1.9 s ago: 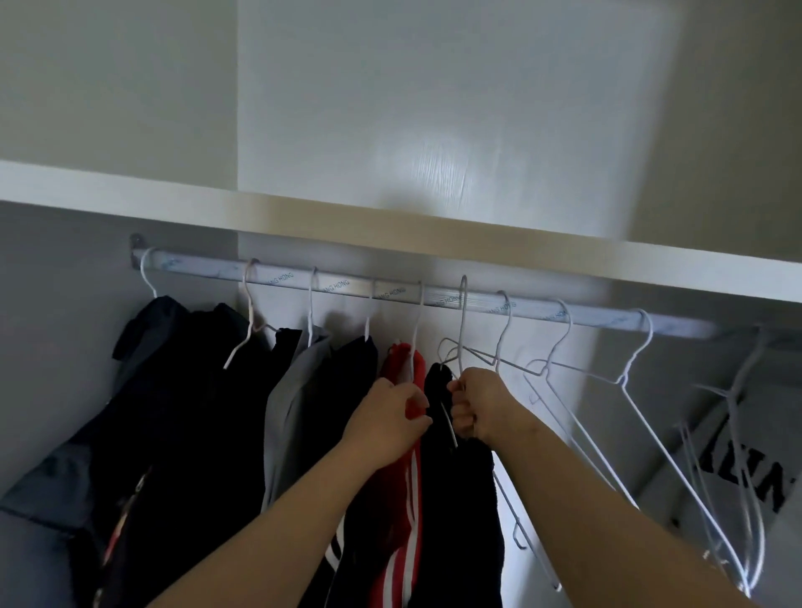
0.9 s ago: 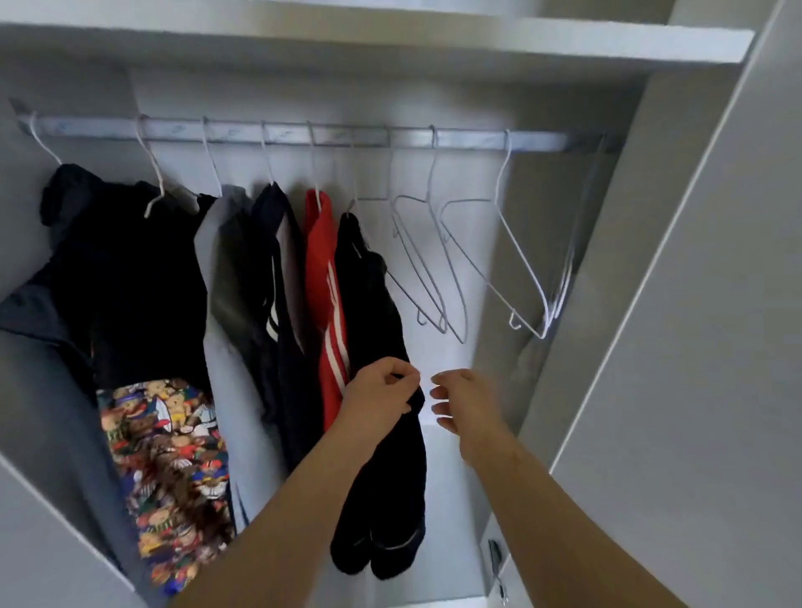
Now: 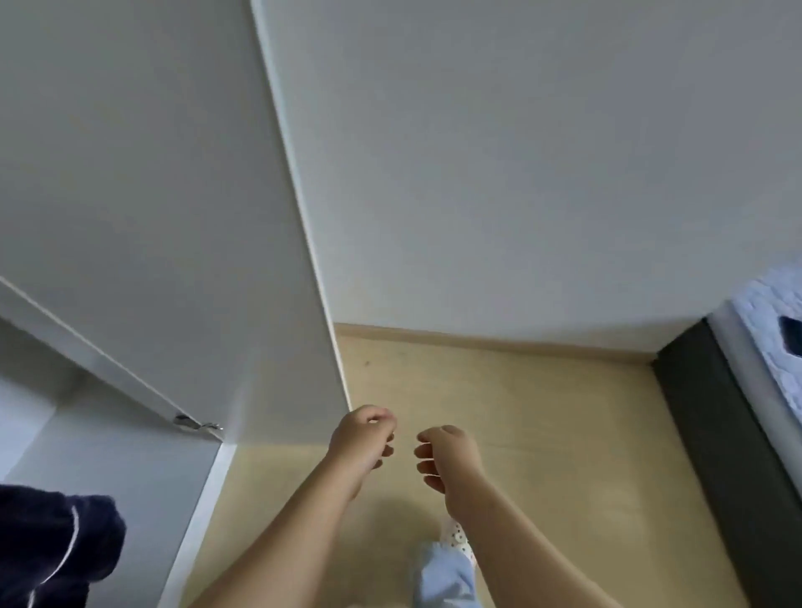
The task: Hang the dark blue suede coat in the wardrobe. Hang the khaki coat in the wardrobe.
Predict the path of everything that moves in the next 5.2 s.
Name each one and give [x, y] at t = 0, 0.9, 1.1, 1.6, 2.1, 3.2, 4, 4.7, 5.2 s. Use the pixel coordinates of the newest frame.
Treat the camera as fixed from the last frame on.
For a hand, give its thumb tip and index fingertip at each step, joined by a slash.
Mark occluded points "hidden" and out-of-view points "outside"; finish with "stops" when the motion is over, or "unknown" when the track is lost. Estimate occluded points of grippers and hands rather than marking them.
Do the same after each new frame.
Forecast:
left hand: [390, 413]/[397, 415] outside outside outside outside outside outside outside outside
right hand: [419, 440]/[415, 440] outside outside outside outside outside outside outside outside

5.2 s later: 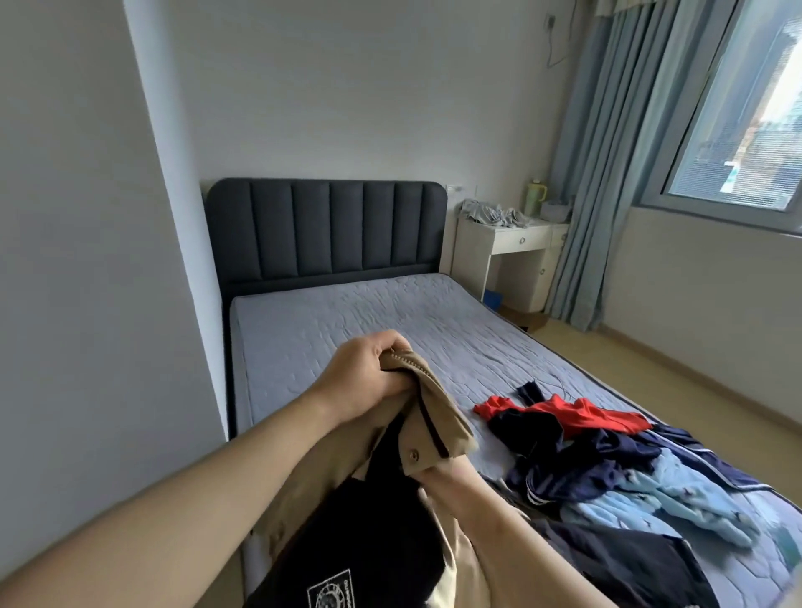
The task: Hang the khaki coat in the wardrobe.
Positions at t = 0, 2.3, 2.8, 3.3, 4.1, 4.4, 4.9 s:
right hand: [393, 448]/[395, 436] outside unknown

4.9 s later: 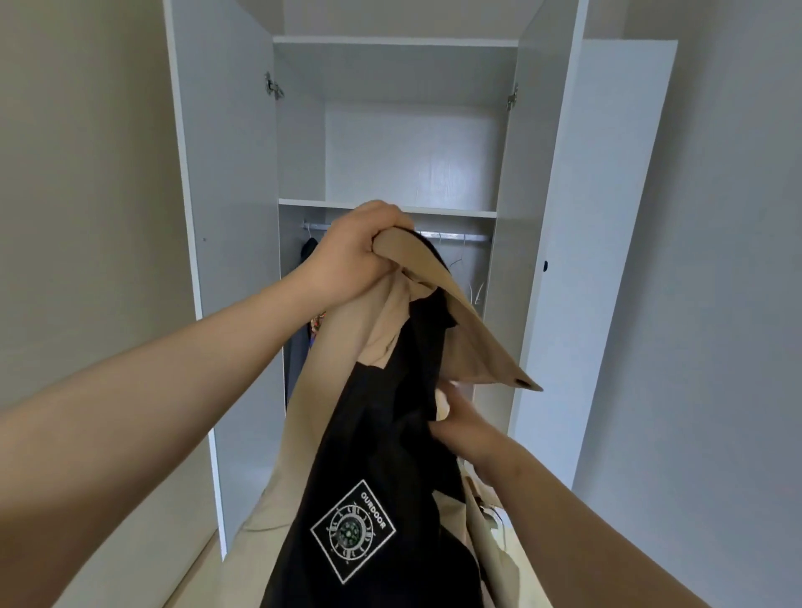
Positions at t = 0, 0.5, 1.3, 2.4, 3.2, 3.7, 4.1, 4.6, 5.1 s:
khaki and black coat: [376, 451] [392, 470] [402, 469] [410, 476] [398, 474] [384, 452] [385, 393] [391, 340] [391, 316]
left hand: [385, 256]/[409, 236] [342, 339]/[341, 297] [391, 307]/[421, 301] [379, 358]/[397, 363] [451, 330]/[450, 353] [389, 346]/[397, 346] [349, 344]/[358, 340] [385, 316]/[381, 306] [367, 265]/[369, 270]
right hand: [405, 423]/[414, 381] [448, 357]/[436, 352] [440, 361]/[435, 326] [425, 324]/[417, 347] [474, 364]/[467, 368] [440, 370]/[434, 367] [405, 317]/[396, 313] [409, 273]/[401, 267] [425, 285]/[421, 283]

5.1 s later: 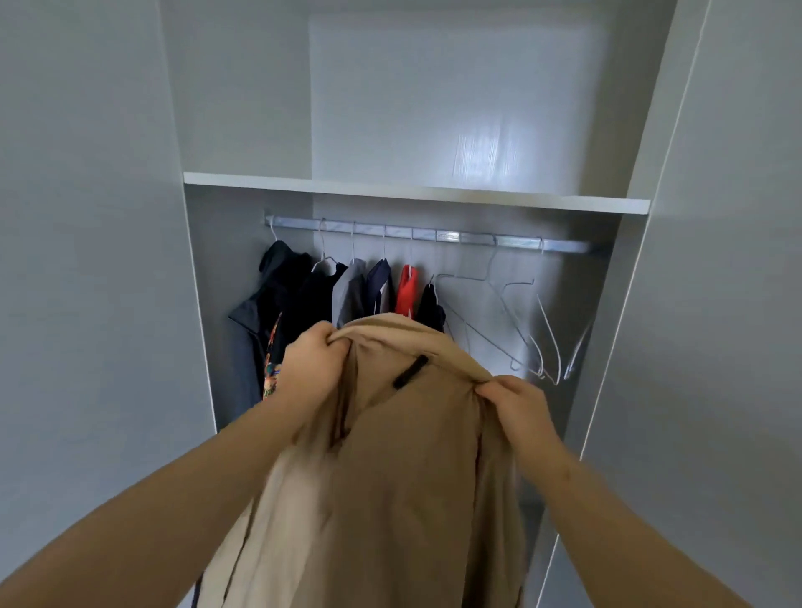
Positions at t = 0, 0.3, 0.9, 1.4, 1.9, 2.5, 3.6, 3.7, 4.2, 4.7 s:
khaki and black coat: [388, 483] [375, 439] [363, 364] [374, 357] [387, 359] [412, 416] [414, 539] [404, 535] [325, 502] [293, 474]
white wire hanger: [458, 311] [458, 311] [458, 311] [453, 310] [472, 300] [470, 340] [455, 442] [448, 448] [438, 465] [407, 459]
left hand: [335, 333]/[339, 347] [328, 312]/[333, 316] [362, 286]/[363, 287] [375, 290]/[378, 290] [390, 295]/[392, 293] [413, 336]/[415, 333] [417, 428]/[433, 399] [402, 416]/[411, 387] [332, 373]/[324, 368] [305, 351]/[311, 353]
right hand: [477, 388]/[469, 388] [436, 385]/[429, 380] [447, 326]/[466, 316] [455, 315]/[448, 314] [470, 307]/[462, 303] [472, 359]/[468, 361] [474, 478]/[495, 496] [466, 482]/[481, 500] [470, 447]/[462, 472] [425, 427]/[430, 457]

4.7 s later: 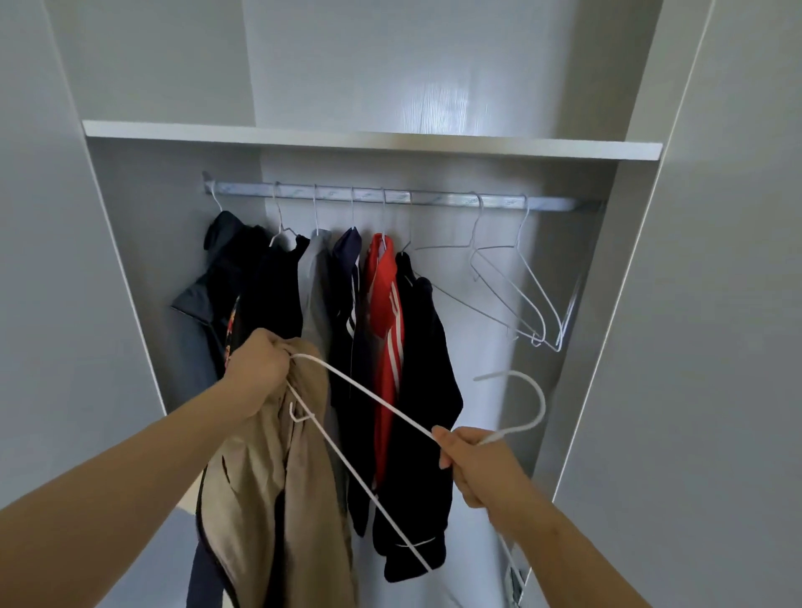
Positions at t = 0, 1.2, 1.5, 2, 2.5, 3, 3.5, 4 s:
khaki and black coat: [276, 495] [362, 502] [362, 502] [330, 482] [265, 450] [256, 441] [254, 450] [266, 479]
white wire hanger: [414, 464] [422, 470] [434, 451] [409, 370] [339, 346] [322, 334] [299, 334] [279, 403]
left hand: [276, 346]/[282, 347] [402, 441]/[401, 408] [392, 419]/[406, 378] [353, 337]/[345, 322] [274, 294]/[267, 283] [262, 285]/[264, 280] [241, 293]/[232, 293] [215, 359]/[182, 355]
right hand: [435, 427]/[447, 465] [430, 414]/[418, 437] [429, 378]/[422, 417] [442, 420]/[433, 428] [359, 417]/[365, 408] [353, 442]/[333, 425] [369, 467]/[367, 442] [421, 367]/[432, 383]

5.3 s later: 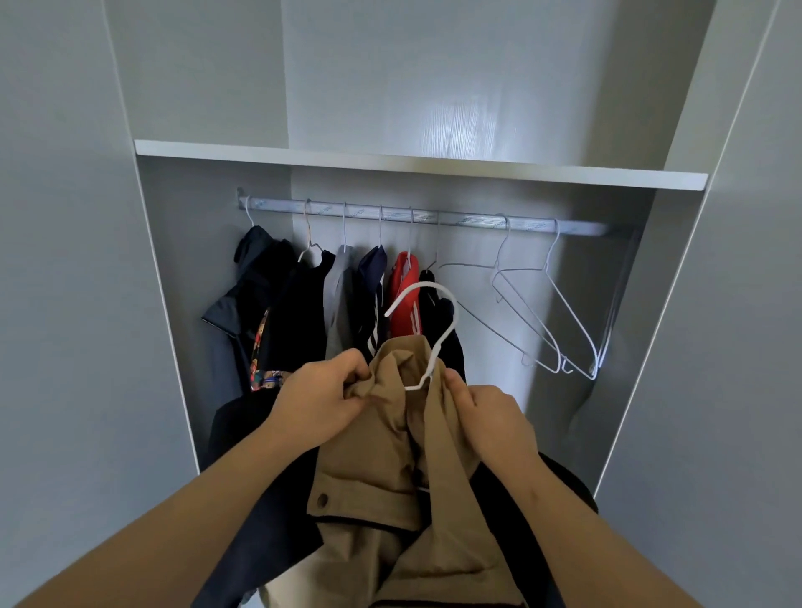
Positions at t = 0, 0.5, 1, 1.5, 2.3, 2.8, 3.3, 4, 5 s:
dark blue suede coat: [440, 326] [440, 326] [440, 326] [440, 326] [440, 326] [472, 392] [420, 315] [414, 284] [399, 293]
khaki and black coat: [401, 514] [408, 507] [450, 520] [532, 562] [600, 549] [541, 453] [485, 356] [470, 326] [451, 364]
white wire hanger: [434, 266] [434, 266] [434, 266] [434, 266] [434, 266] [444, 287] [436, 268] [438, 279] [431, 278]
white wire hanger: [420, 414] [440, 432] [487, 426] [569, 465] [609, 431] [544, 365] [498, 279] [481, 239] [464, 252]
left hand: [368, 384]/[364, 382] [325, 357]/[329, 354] [433, 409]/[441, 391] [503, 428]/[499, 430] [523, 412]/[530, 404] [480, 346]/[491, 332] [438, 288]/[444, 277] [439, 287]/[441, 277] [439, 293]/[442, 290]
right hand: [449, 365]/[459, 419] [495, 376]/[498, 427] [527, 391]/[516, 432] [598, 433]/[584, 462] [633, 469]/[618, 471] [561, 393]/[550, 394] [510, 306]/[505, 311] [485, 266]/[479, 263] [464, 298]/[472, 293]

